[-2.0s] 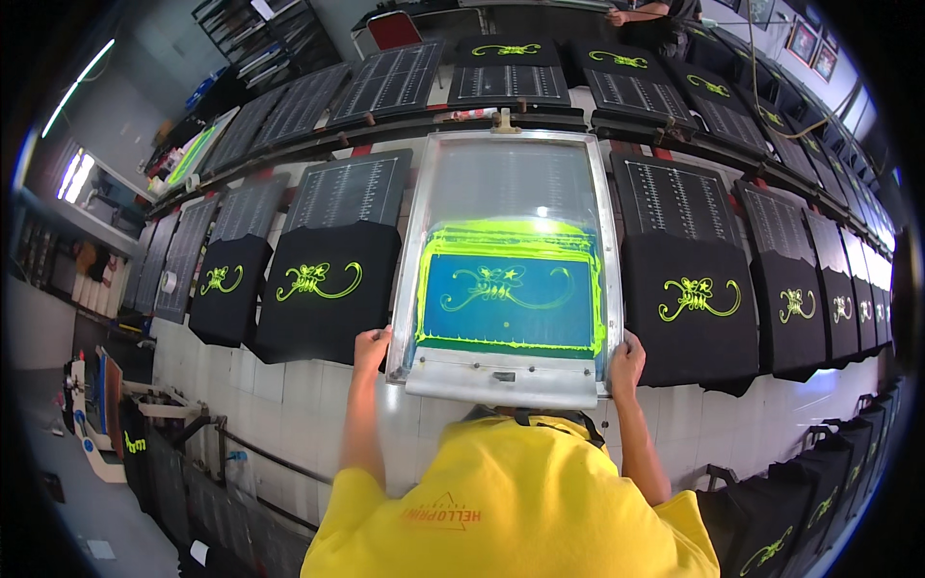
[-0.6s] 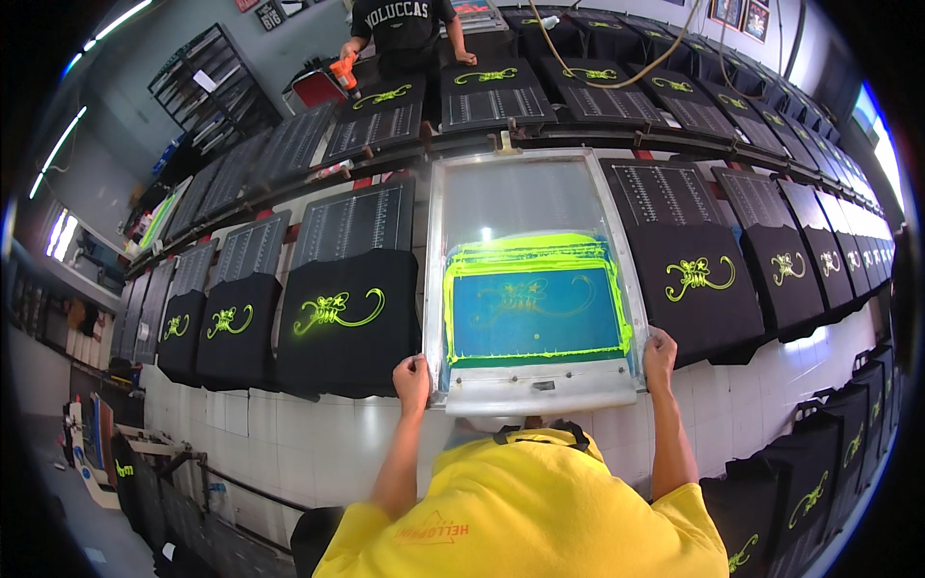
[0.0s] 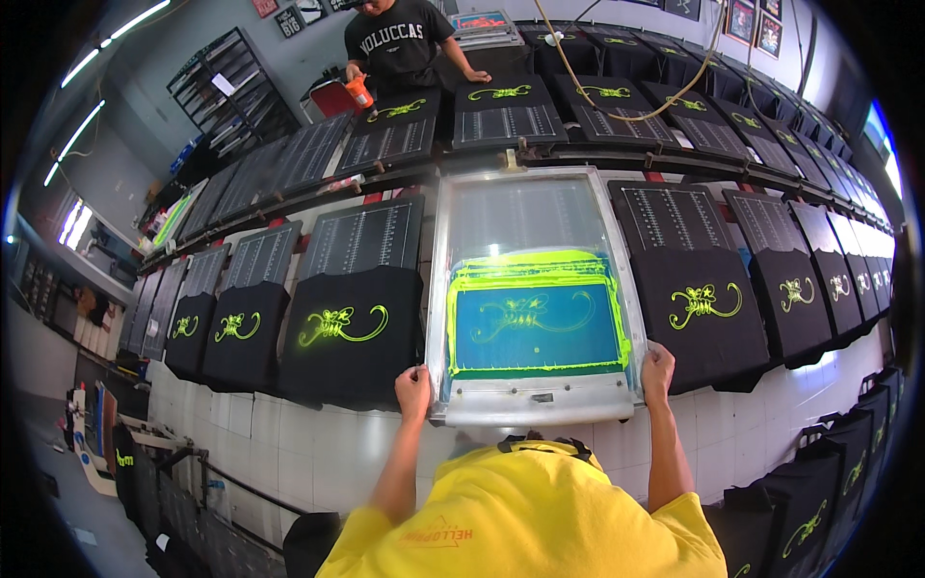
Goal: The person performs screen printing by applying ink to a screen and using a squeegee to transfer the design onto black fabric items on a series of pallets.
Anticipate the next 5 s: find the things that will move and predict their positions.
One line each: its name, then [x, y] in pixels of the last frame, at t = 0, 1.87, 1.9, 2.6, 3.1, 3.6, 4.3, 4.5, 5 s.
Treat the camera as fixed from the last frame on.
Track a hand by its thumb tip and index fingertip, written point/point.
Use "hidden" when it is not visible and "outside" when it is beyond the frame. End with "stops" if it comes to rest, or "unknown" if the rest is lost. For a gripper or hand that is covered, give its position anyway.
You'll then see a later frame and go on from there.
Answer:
aluminum-handled squeegee: [541, 402] [534, 388] [534, 387] [530, 297] [527, 312] [538, 381] [539, 398] stops
left hand: [422, 366]/[422, 372] [527, 412]/[544, 422] [526, 411]/[544, 422] [522, 414]/[530, 430] [522, 414]/[530, 427] [520, 415]/[527, 427] [523, 423]/[530, 422] [527, 429]/[534, 434] [421, 377]/[421, 369]
right hand: [651, 355]/[648, 343] [567, 398]/[561, 381] [567, 397]/[561, 381] [552, 305]/[549, 291] [563, 320]/[555, 307] [564, 392]/[562, 373] [565, 409]/[561, 393] [557, 423]/[557, 396] [638, 367]/[642, 350]

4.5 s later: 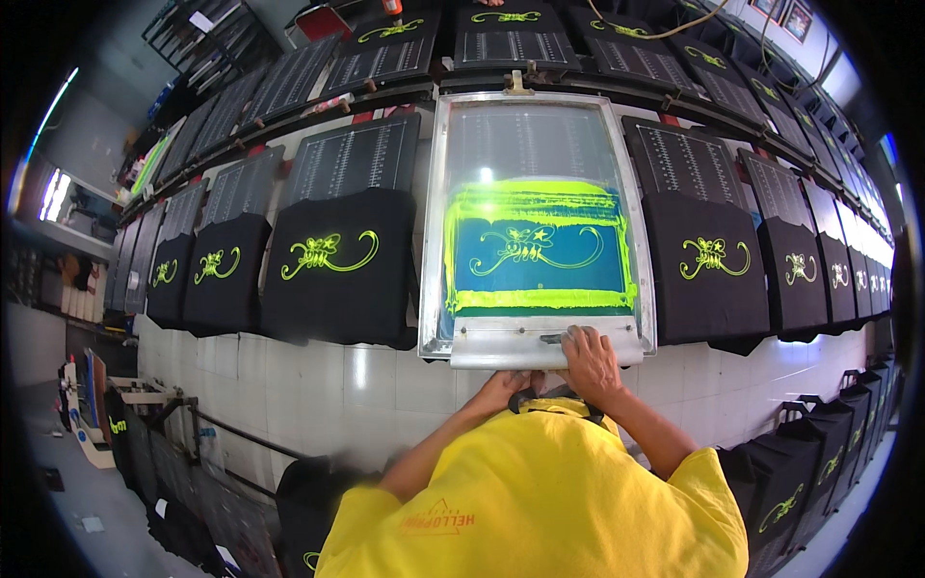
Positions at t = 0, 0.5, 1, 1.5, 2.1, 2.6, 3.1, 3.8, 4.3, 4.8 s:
aluminum-handled squeegee: [546, 345] [545, 342] [543, 345] [544, 343] [547, 320] [547, 325] [539, 232] [544, 334] [544, 343] [538, 347]
left hand: [534, 372]/[539, 378] [418, 312]/[419, 303] [416, 306]/[414, 301] [423, 311]/[414, 303] [462, 335]/[468, 320] [462, 329]/[469, 317] [460, 238]/[465, 232] [458, 341]/[467, 325] [474, 360]/[468, 329] [414, 304]/[409, 311]
right hand: [565, 367]/[567, 338] [652, 313]/[656, 295] [654, 305]/[651, 295] [654, 308]/[658, 292] [627, 334]/[625, 315] [626, 338]/[625, 320] [619, 245]/[615, 232] [624, 342]/[619, 322] [620, 351]/[624, 325] [651, 305]/[652, 286]

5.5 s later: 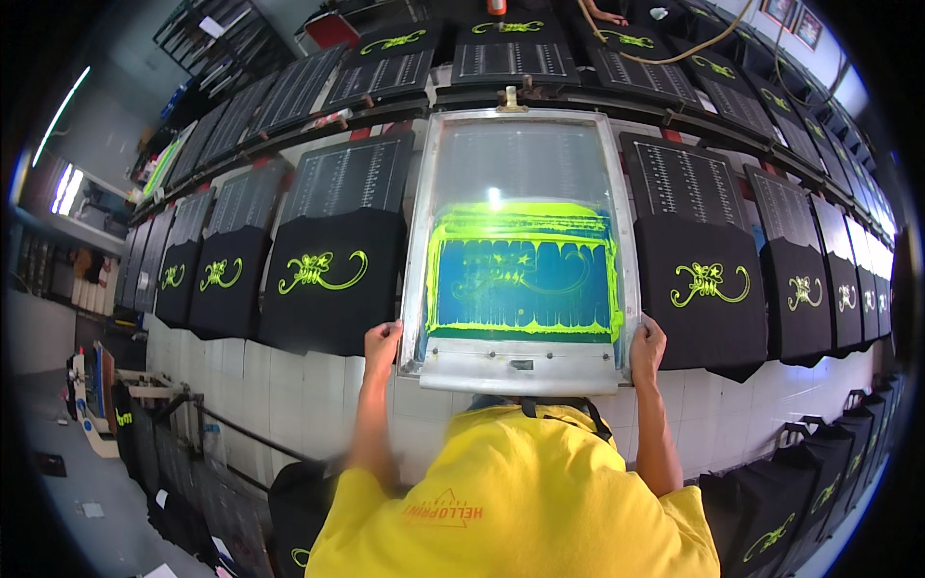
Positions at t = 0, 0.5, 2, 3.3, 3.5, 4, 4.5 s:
aluminum screen printing frame: [520, 240] [579, 245] [701, 245] stops
aluminum-handled squeegee: [519, 368] [566, 386] [703, 361] [723, 362] [723, 350] [720, 353] [710, 282]
left hand: [398, 321]/[401, 330] [431, 335]/[432, 339] [608, 325]/[601, 333] [670, 391]/[676, 362] [665, 376]/[674, 348] [658, 364]/[665, 347] [653, 281]/[661, 271]
right hand: [643, 327]/[639, 315] [685, 334]/[684, 322] [771, 321]/[768, 312] [760, 378]/[760, 348] [765, 366]/[765, 334] [760, 363]/[764, 348] [752, 299]/[753, 284]

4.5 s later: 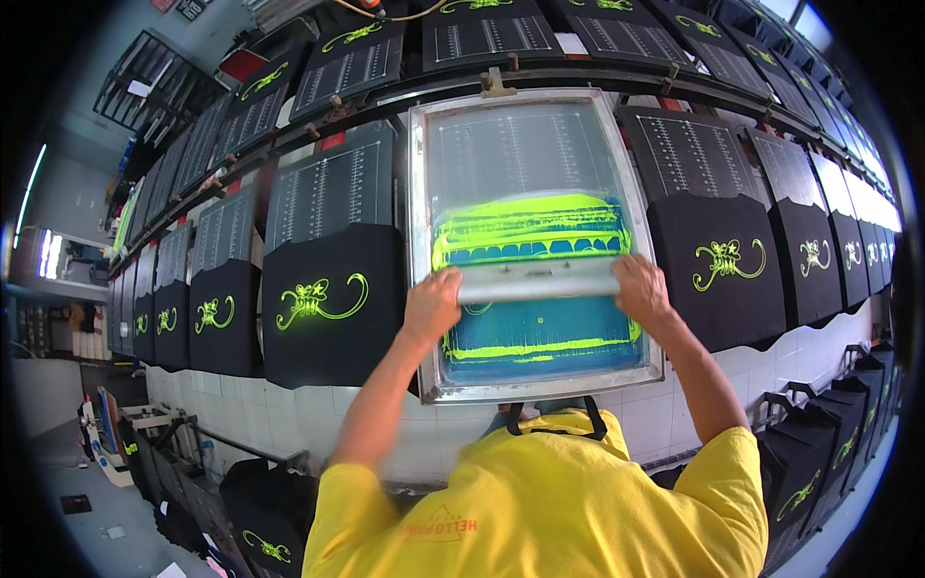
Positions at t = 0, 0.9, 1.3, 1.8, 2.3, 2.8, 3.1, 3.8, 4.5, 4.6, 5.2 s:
aluminum screen printing frame: [528, 234] [528, 234] [528, 234] [530, 235] [527, 231] [526, 227] [542, 237] [715, 233] [713, 219] stops
aluminum-handled squeegee: [536, 280] [544, 368] [545, 379] [538, 375] [537, 374] [536, 369] [549, 380] [729, 361] [732, 338] [733, 339] [726, 342]
left hand: [450, 292]/[457, 280] [454, 382]/[464, 360] [465, 403]/[468, 370] [417, 355]/[414, 354] [411, 346]/[407, 348] [410, 342]/[409, 343] [413, 347]/[412, 351] [631, 338]/[622, 345] [641, 319]/[630, 323] stops
right hand: [621, 290]/[617, 272] [626, 373]/[622, 352] [604, 399]/[618, 360] [658, 332]/[659, 317] [657, 321]/[655, 311] [657, 310]/[654, 303] [672, 319]/[670, 310] [792, 311]/[790, 299] [792, 292]/[789, 282] stops

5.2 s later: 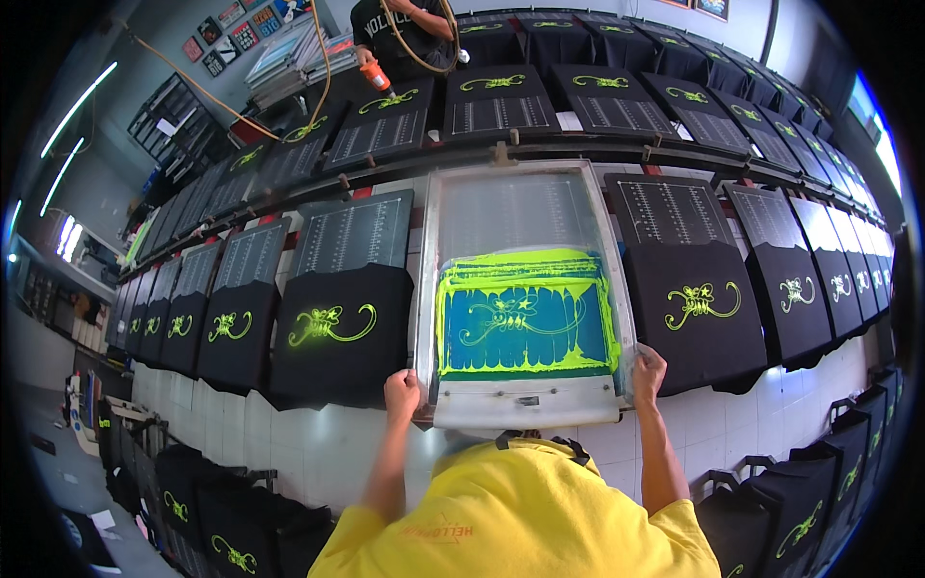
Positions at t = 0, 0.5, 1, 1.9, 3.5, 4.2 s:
aluminum-handled squeegee: [526, 405] [525, 401] [517, 397] [519, 301] [515, 377] [520, 387]
left hand: [412, 369]/[412, 374] [411, 365]/[408, 372] [510, 425]/[524, 432] [508, 410]/[516, 426] [453, 389]/[457, 371] [446, 395]/[456, 374]
right hand: [639, 355]/[638, 344] [637, 350]/[638, 335] [561, 419]/[538, 391] [548, 312]/[541, 295] [570, 385]/[565, 364] [584, 396]/[586, 377]

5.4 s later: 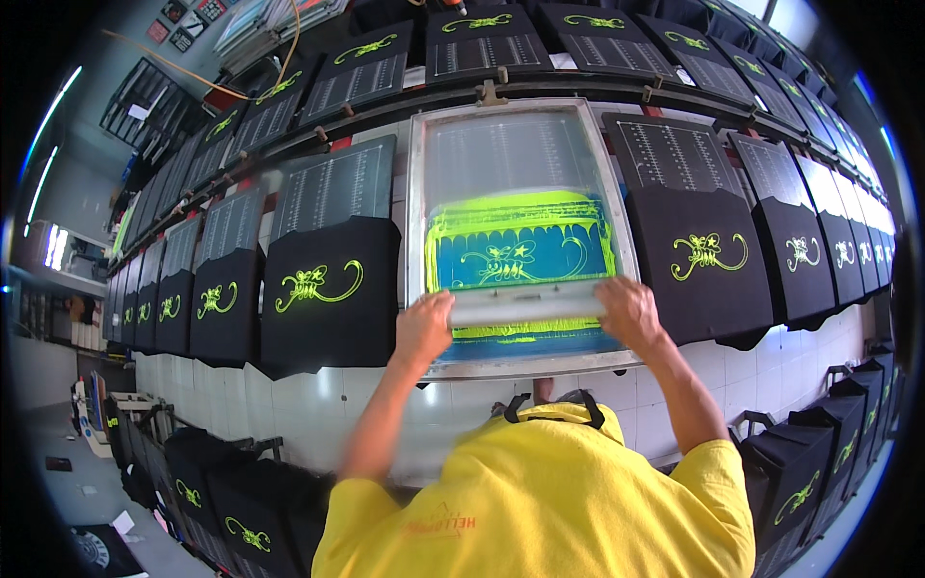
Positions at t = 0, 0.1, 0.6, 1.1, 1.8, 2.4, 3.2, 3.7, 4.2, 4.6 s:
aluminum-handled squeegee: [523, 303] [528, 329] [527, 358] [527, 357] [525, 357] [524, 361] [533, 371] [536, 357] stops
left hand: [442, 311]/[450, 298] [445, 334]/[452, 321] [449, 377]/[456, 345] [401, 330]/[399, 328] [405, 326]/[401, 340] [401, 326]/[406, 334] [397, 340]/[402, 344] [410, 321]/[413, 331] stops
right hand: [607, 305]/[604, 295] [606, 331]/[604, 319] [585, 379]/[595, 343] [638, 316]/[645, 297] [641, 306]/[638, 294] [641, 305]/[640, 295] [655, 312]/[652, 298] [659, 310]/[657, 295] stops

